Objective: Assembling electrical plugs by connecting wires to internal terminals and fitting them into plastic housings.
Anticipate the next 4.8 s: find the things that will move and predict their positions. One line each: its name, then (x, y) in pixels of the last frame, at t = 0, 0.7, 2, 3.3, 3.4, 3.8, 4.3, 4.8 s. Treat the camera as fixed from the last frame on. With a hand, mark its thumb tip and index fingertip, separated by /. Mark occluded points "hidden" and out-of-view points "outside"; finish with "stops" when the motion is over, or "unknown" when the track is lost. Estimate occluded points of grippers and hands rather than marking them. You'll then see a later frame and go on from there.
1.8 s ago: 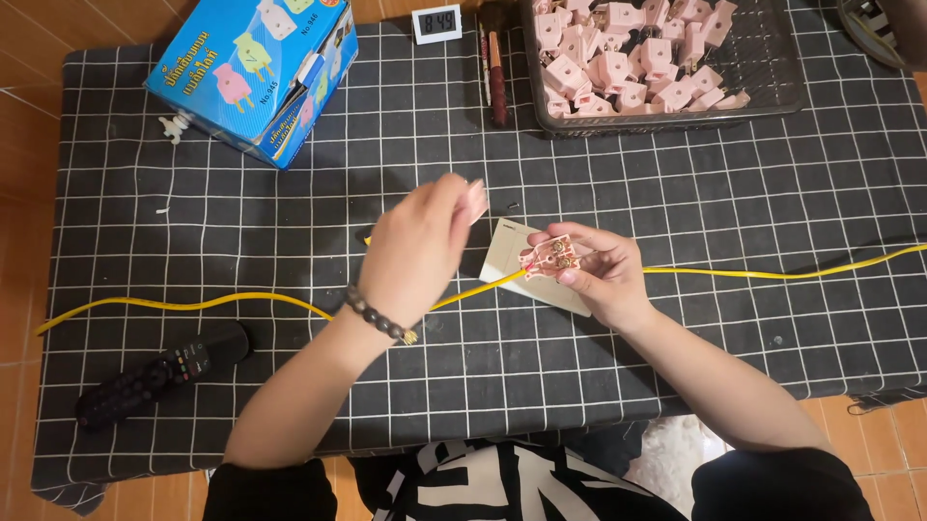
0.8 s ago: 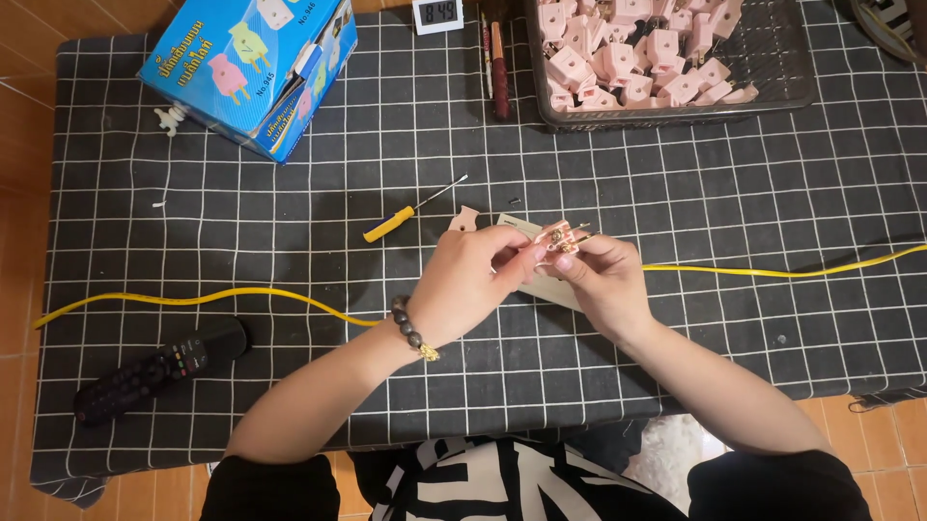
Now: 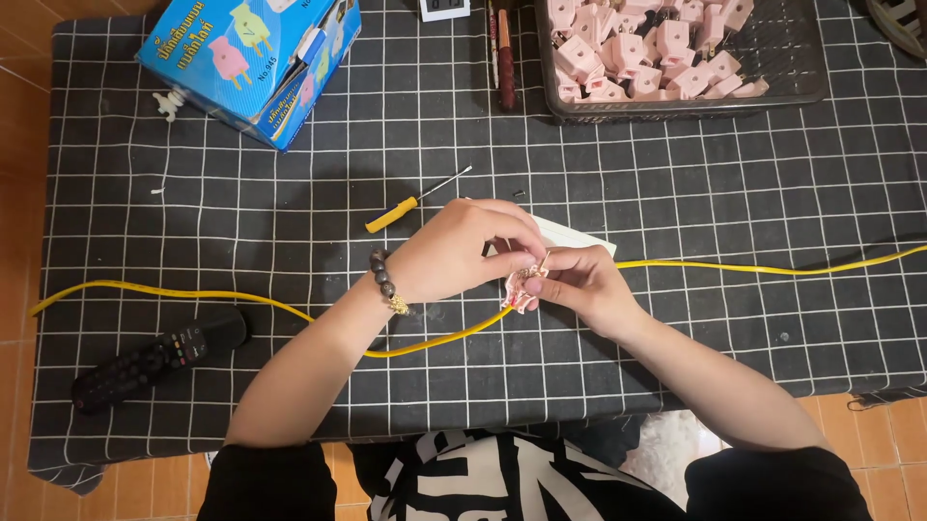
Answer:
pink plug housing base half: (521, 288) (522, 289) (550, 249) (566, 254) (565, 256) (565, 258) (576, 244) (594, 229)
pink plug housing cover half: hidden hidden (458, 235) (557, 250) (556, 251) (559, 253) (573, 239) (591, 222)
yellow electrical cable: (275, 302) (272, 311) (280, 304) (282, 305) (283, 304) (285, 303) (292, 298) (304, 271)
brass plug pin: (530, 271) (519, 273) (542, 230) hidden hidden hidden (566, 207) (615, 200)
left hand: (532, 260)/(543, 258) (517, 259)/(528, 262) (464, 227)/(455, 193) (547, 275)/(560, 247) (545, 277)/(557, 248) (542, 276)/(554, 246) (552, 258)/(566, 237) (594, 303)/(583, 278)
right hand: (521, 287)/(513, 279) (525, 279)/(502, 282) (543, 246)/(530, 244) (550, 245)/(543, 228) (548, 246)/(543, 226) (549, 256)/(535, 227) (555, 263)/(553, 212) (578, 225)/(579, 217)

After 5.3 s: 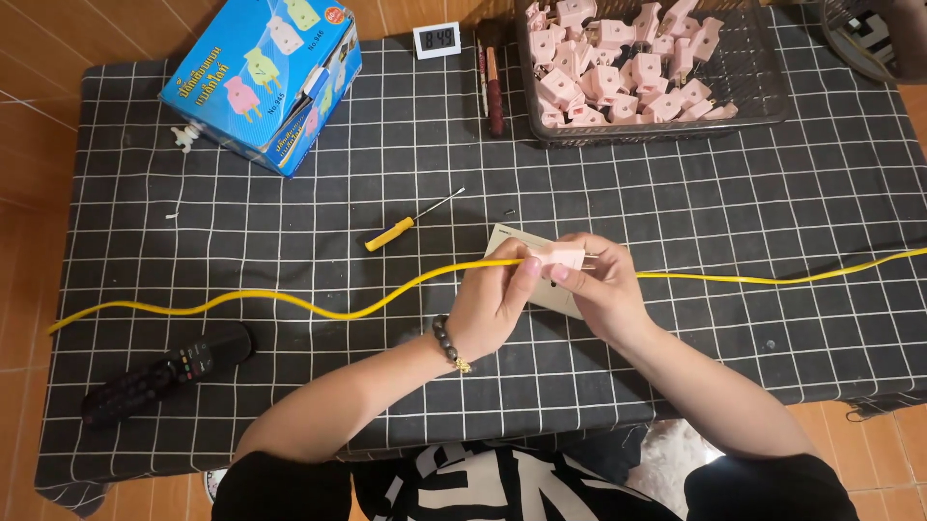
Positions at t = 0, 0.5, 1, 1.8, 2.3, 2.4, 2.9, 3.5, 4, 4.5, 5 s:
pink plug housing base half: (561, 260) (518, 251) (526, 249) (541, 267) (538, 239) (534, 241) (541, 244) (537, 246) (531, 248) (530, 252) (530, 256)
pink plug housing cover half: (559, 255) (518, 245) (523, 243) (541, 262) (537, 233) (534, 235) (540, 238) (537, 240) (530, 244) (528, 248) (527, 251)
yellow electrical cable: (301, 302) (297, 289) (303, 281) (308, 314) (308, 279) (307, 283) (313, 278) (310, 286) (309, 301) (307, 308) (297, 314)
left hand: (533, 262)/(532, 274) (522, 236)/(486, 262) (537, 251)/(504, 265) (550, 272)/(526, 265) (546, 249)/(528, 254) (545, 250)/(527, 250) (568, 250)/(542, 242) (556, 242)/(540, 247) (541, 244)/(539, 237) (540, 255)/(541, 239) (536, 250)/(518, 238)
right hand: (544, 266)/(554, 268) (555, 261)/(585, 182) (546, 333)/(550, 195) (529, 307)/(521, 238) (530, 279)/(531, 240) (531, 269)/(528, 245) (539, 255)/(543, 250) (538, 260)/(548, 259) (538, 272)/(543, 237) (543, 267)/(537, 235) (544, 264)/(531, 230)

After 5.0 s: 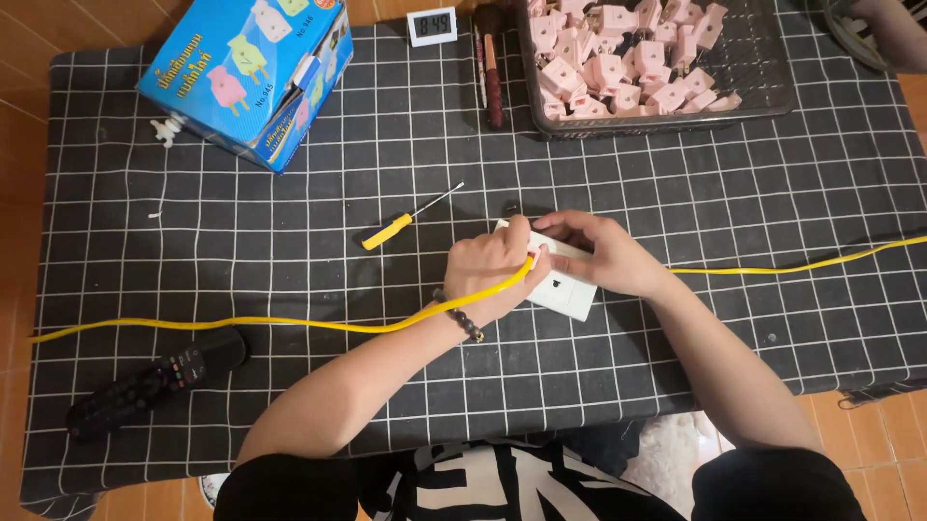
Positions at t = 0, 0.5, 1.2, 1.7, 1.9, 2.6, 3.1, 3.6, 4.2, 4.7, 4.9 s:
pink plug housing base half: (535, 256) (532, 255) (530, 255) (531, 255) (530, 256) (532, 256) (540, 253) (564, 269) (575, 276) stops
pink plug housing cover half: (532, 252) (529, 251) (527, 250) (528, 251) (527, 252) (531, 252) (539, 248) (565, 264) (575, 272) stops
left hand: (540, 250)/(522, 238) (541, 252)/(512, 256) (545, 250)/(512, 256) (544, 250)/(513, 256) (543, 251)/(510, 256) (546, 248)/(516, 254) (551, 251)/(523, 261) (568, 272)/(551, 257) (582, 279)/(557, 280) stops
right hand: (549, 265)/(535, 229) (548, 266)/(549, 241) (546, 266)/(553, 250) (546, 268)/(554, 257) (547, 265)/(553, 255) (554, 243)/(558, 257) stops

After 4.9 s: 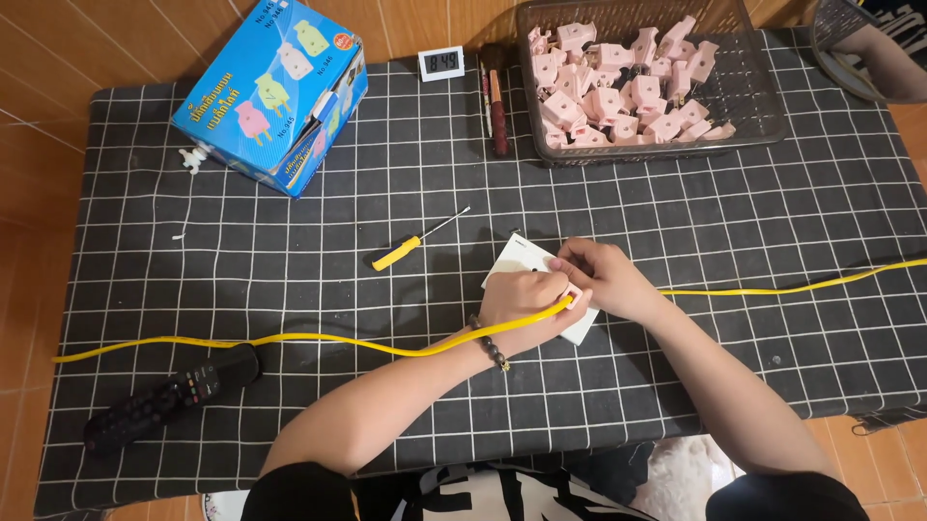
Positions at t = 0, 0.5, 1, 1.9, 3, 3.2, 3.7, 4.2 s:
yellow-handled screwdriver: (416, 240) (416, 240) (416, 240) (416, 240) (416, 240) (416, 240) (416, 240) (432, 226)
pink plug housing base half: (574, 298) (574, 297) (566, 290) (514, 267) (524, 258) (532, 255) stops
pink plug housing cover half: (574, 292) (574, 292) (567, 285) (517, 267) (476, 230) (428, 200) stops
yellow electrical cable: (320, 337) (320, 337) (318, 336) (291, 347) (278, 329) (274, 331) (273, 329) (278, 313)
white socket box with yellow cord: (543, 288) (543, 287) (544, 290) (672, 225) (664, 225) stops
brass plug pin: hidden hidden hidden (531, 245) (509, 234) (504, 232) (516, 241) (528, 232)
left hand: (580, 299)/(555, 302) (581, 301)/(554, 302) (585, 286)/(560, 300) (500, 266)/(508, 300) (513, 289)/(519, 274) (475, 274)/(483, 256) (496, 284)/(501, 268) (395, 241)/(414, 223)
right hand: (554, 264)/(560, 276) (554, 265)/(560, 278) (556, 264)/(560, 276) (688, 194)/(680, 211) (530, 240)/(519, 221) (533, 236)/(518, 226) (525, 250)/(523, 247) (542, 235)/(532, 231)

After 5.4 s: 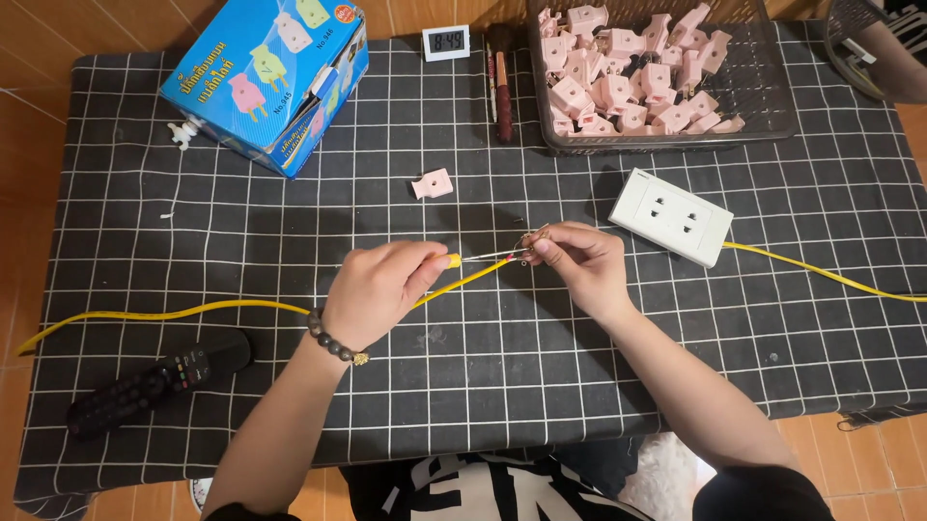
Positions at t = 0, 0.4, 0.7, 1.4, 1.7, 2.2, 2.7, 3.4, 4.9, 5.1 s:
yellow-handled screwdriver: (461, 260) (460, 256) (455, 257) (465, 252) (465, 252) (449, 247) (465, 274) (481, 295) (484, 279) (470, 254)
brass plug pin: (532, 239) (536, 236) (531, 239) (537, 233) (539, 229) (537, 230) (537, 230) (520, 226) (532, 217) (532, 217)
left hand: (442, 264)/(445, 254) (447, 255)/(452, 244) (436, 248)/(437, 253) (455, 254)/(457, 251) (453, 246)/(453, 247) (466, 265)/(459, 239) (475, 281)/(474, 268) (493, 292)/(490, 282) (489, 286)/(490, 252) (465, 265)/(470, 250)
right hand: (531, 243)/(525, 241) (537, 238)/(531, 238) (531, 242)/(526, 241) (537, 235)/(533, 234) (540, 232)/(536, 231) (542, 228)/(538, 227) (552, 228)/(544, 226) (531, 244)/(537, 238) (560, 224)/(548, 217) (557, 225)/(546, 224)

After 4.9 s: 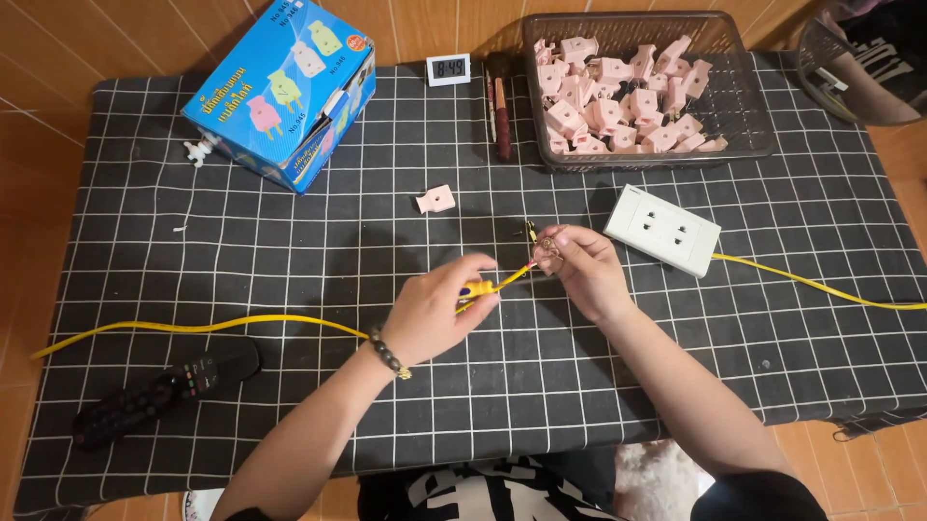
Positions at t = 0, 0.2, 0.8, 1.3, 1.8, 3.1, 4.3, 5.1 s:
yellow-handled screwdriver: (488, 288) (475, 264) (471, 266) (471, 268) (475, 259) (480, 310) (452, 242) (452, 242)
pink plug housing base half: (547, 258) (547, 258) (545, 262) (544, 261) (550, 261) (556, 252) (556, 252) (566, 277)
yellow electrical cable: (294, 318) (298, 319) (297, 318) (299, 319) (302, 316) (282, 339) stops
left hand: (493, 295)/(494, 262) (470, 274)/(475, 260) (462, 273)/(475, 261) (460, 262)/(465, 262) (460, 266)/(470, 244) (501, 296)/(499, 297) (486, 277)/(493, 272) (490, 282)/(495, 277)
right hand: (559, 237)/(548, 231) (556, 238)/(546, 237) (545, 244)/(540, 241) (539, 250)/(535, 249) (547, 243)/(542, 244) (510, 279)/(509, 278) (551, 274)/(545, 237) (558, 296)/(548, 264)

